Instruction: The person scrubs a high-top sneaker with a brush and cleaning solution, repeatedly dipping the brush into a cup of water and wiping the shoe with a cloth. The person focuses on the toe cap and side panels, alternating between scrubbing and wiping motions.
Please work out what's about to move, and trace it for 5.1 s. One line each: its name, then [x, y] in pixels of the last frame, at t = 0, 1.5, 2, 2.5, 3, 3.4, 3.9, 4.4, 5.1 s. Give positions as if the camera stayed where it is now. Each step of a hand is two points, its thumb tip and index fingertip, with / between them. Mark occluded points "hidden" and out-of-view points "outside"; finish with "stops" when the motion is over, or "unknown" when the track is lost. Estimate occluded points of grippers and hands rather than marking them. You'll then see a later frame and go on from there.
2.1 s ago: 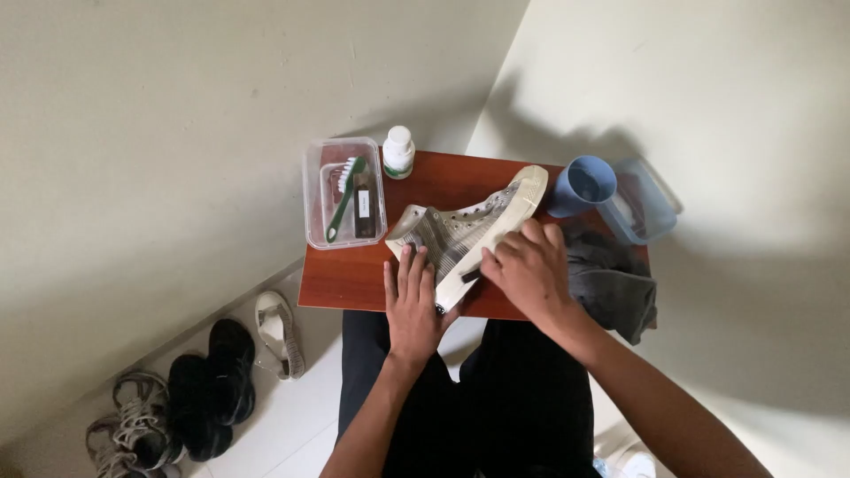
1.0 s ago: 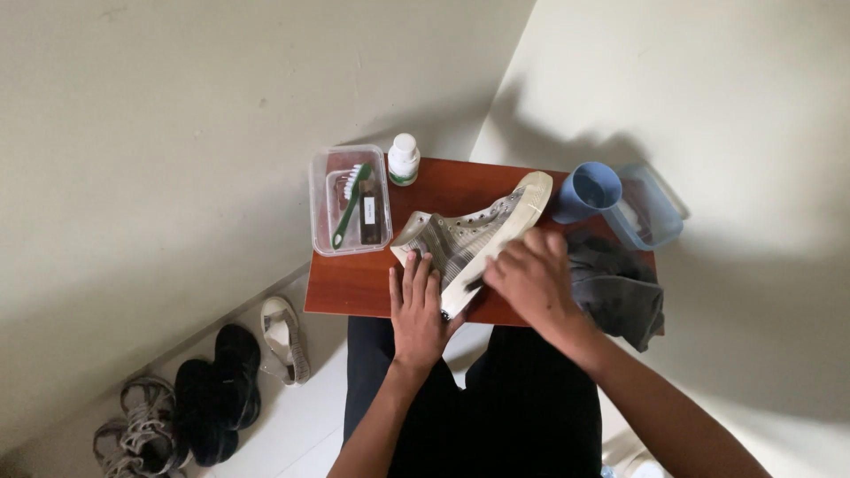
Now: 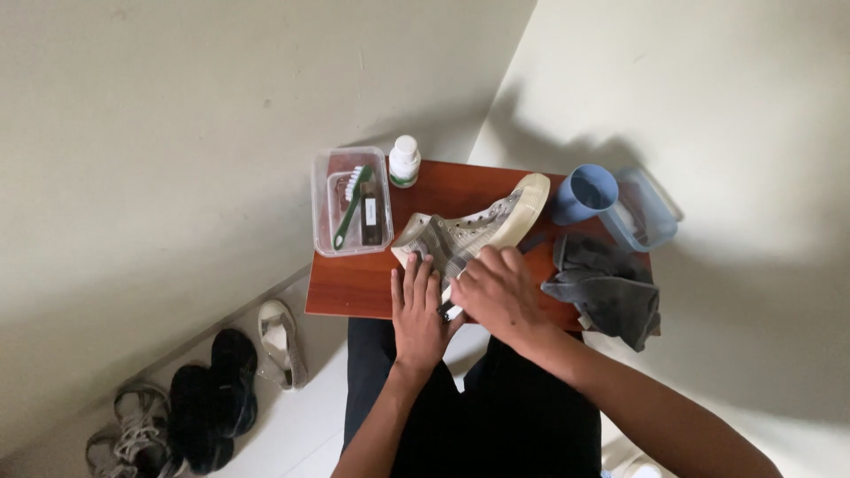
black toothbrush: [494, 271] [490, 261] [504, 250] [501, 272] [503, 281] [515, 253] [510, 252] [491, 259] [498, 258]
right hand: [451, 274]/[472, 285] [454, 262]/[474, 272] [479, 239]/[501, 256] [473, 265]/[492, 278] [473, 271]/[495, 288] [499, 238]/[516, 260] [488, 237]/[505, 256] [458, 255]/[478, 268] [462, 262]/[481, 271]

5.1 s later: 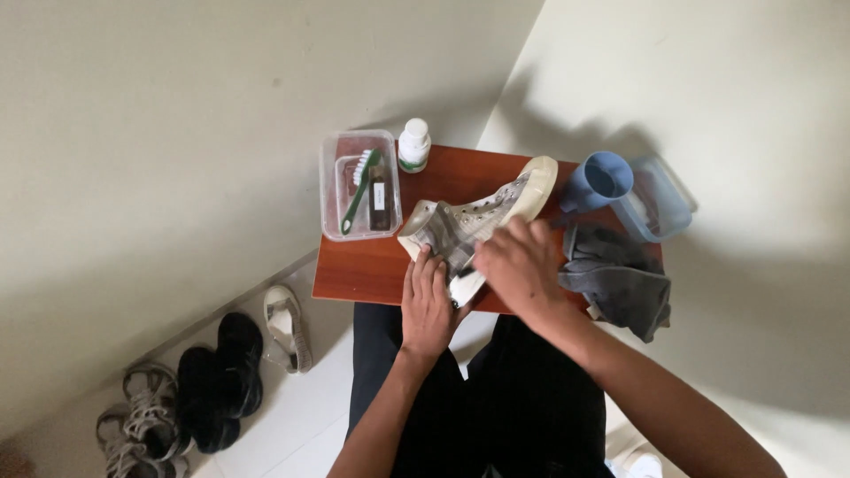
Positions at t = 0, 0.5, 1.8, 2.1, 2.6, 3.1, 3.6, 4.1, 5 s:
right hand: [473, 250]/[492, 259] [493, 228]/[510, 247] [505, 231]/[521, 254] [502, 243]/[516, 261] [509, 232]/[524, 252] [497, 237]/[513, 253] [488, 232]/[505, 249] [484, 247]/[502, 264] [502, 242]/[517, 264]

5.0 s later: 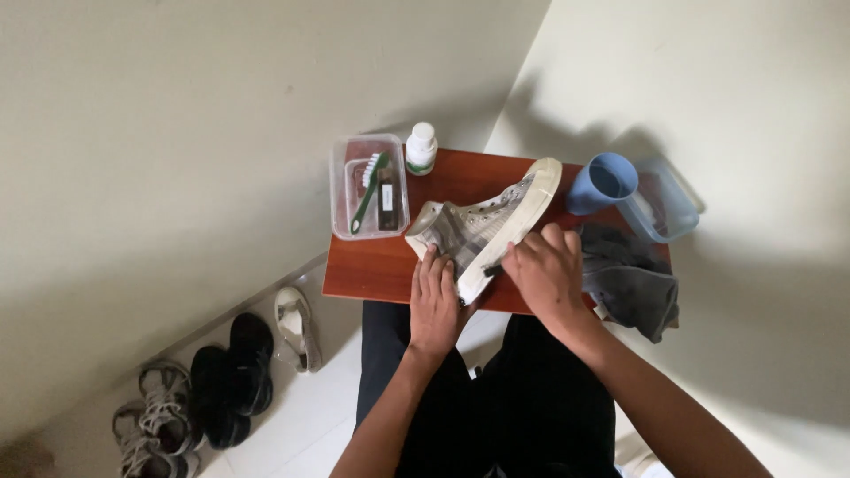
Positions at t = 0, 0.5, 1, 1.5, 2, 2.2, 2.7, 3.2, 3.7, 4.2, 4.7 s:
black toothbrush: [525, 258] [521, 256] [519, 252] [521, 239] [525, 241] [522, 261] [530, 260] [536, 260] [535, 258] [525, 260] [524, 245]
right hand: [509, 242]/[524, 263] [493, 252]/[511, 264] [496, 241]/[513, 262] [496, 231]/[511, 253] [489, 237]/[506, 253] [482, 255]/[501, 275] [495, 255]/[512, 273] [509, 247]/[529, 269] [508, 247]/[528, 265] [485, 256]/[506, 273] [482, 241]/[499, 259]

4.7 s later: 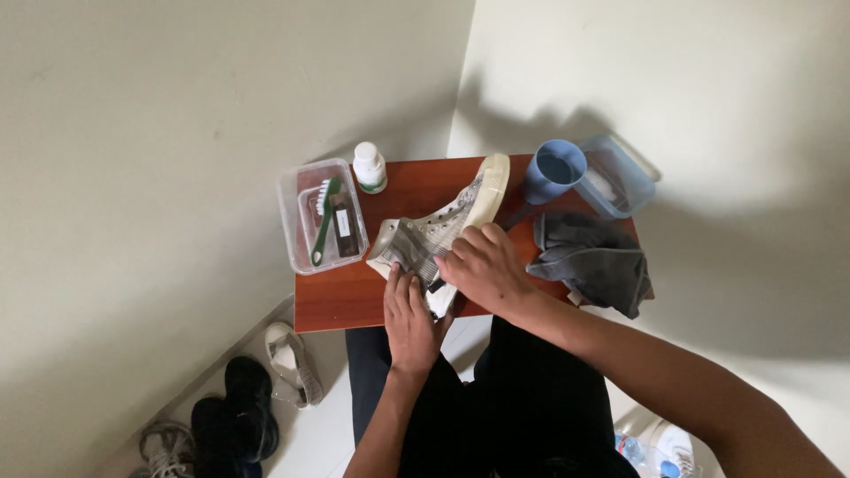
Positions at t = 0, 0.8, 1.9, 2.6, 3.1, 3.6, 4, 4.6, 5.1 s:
black toothbrush: [481, 248] [491, 257] [556, 246] [643, 201] [600, 191] [640, 175] [675, 168] [657, 188] [488, 246]
left hand: [454, 299]/[416, 278] [455, 298]/[416, 275] [499, 304]/[466, 272] [620, 244]/[619, 220] [620, 234]/[622, 205] [616, 237]/[615, 211] [617, 244]/[610, 216] [472, 271]/[459, 247] [458, 295]/[429, 265]
right hand: [438, 253]/[460, 267] [458, 254]/[482, 274] [559, 257]/[567, 252] [632, 192]/[623, 190] [590, 171]/[594, 173] [634, 169]/[623, 171] [669, 165]/[661, 150] [627, 169]/[651, 205] [464, 245]/[484, 254]

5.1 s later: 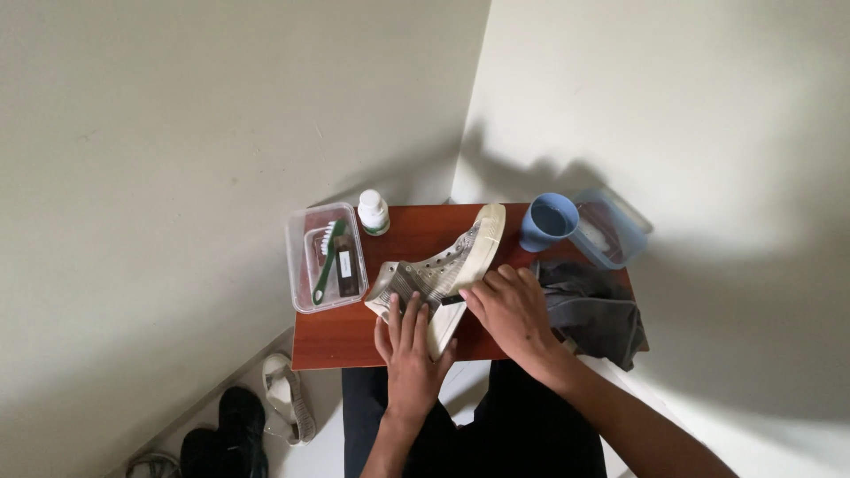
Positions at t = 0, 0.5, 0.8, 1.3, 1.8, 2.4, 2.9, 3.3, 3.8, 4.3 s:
black toothbrush: [485, 291] [481, 299] [479, 302] [492, 305] [492, 306] [490, 302] [486, 304] [480, 313] [474, 303] [474, 291]
left hand: [454, 337]/[427, 306] [451, 341]/[432, 306] [446, 346]/[430, 306] [450, 339]/[428, 305] [453, 339]/[429, 306] [453, 344]/[428, 308] [452, 340]/[427, 308] [450, 342]/[428, 312] [453, 345]/[423, 311] [455, 355]/[420, 315]
right hand: [462, 288]/[480, 298] [461, 302]/[468, 301] [454, 300]/[478, 313] [468, 300]/[494, 323] [467, 298]/[499, 326] [469, 289]/[499, 316] [461, 294]/[488, 315] [450, 307]/[477, 324] [445, 295]/[470, 312] [447, 294]/[467, 301]

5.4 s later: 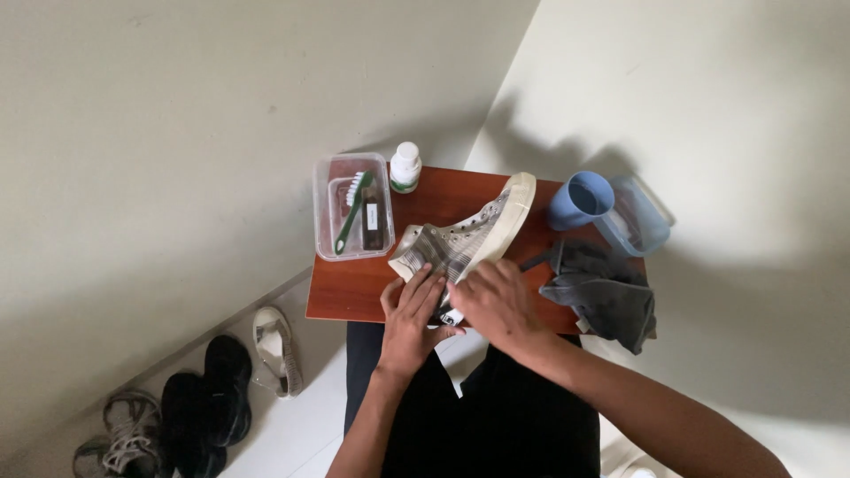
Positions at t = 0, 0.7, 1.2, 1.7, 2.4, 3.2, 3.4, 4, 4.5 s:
black toothbrush: [493, 283] [516, 265] [500, 295] [505, 287] [529, 278] [581, 204] [616, 197] stops
left hand: [470, 335]/[445, 279] [467, 321]/[447, 280] [467, 322]/[448, 280] [467, 324]/[447, 280] [492, 315]/[466, 276] [572, 316]/[578, 290] [567, 306]/[574, 273] [558, 314]/[552, 288] [572, 332]/[553, 336]
right hand: [451, 279]/[473, 295] [495, 257]/[514, 276] [474, 285]/[494, 306] [472, 283]/[499, 301] [526, 271]/[531, 274] [602, 199]/[596, 194] [635, 211]/[631, 196] [628, 301]/[616, 292] [611, 301]/[610, 288]

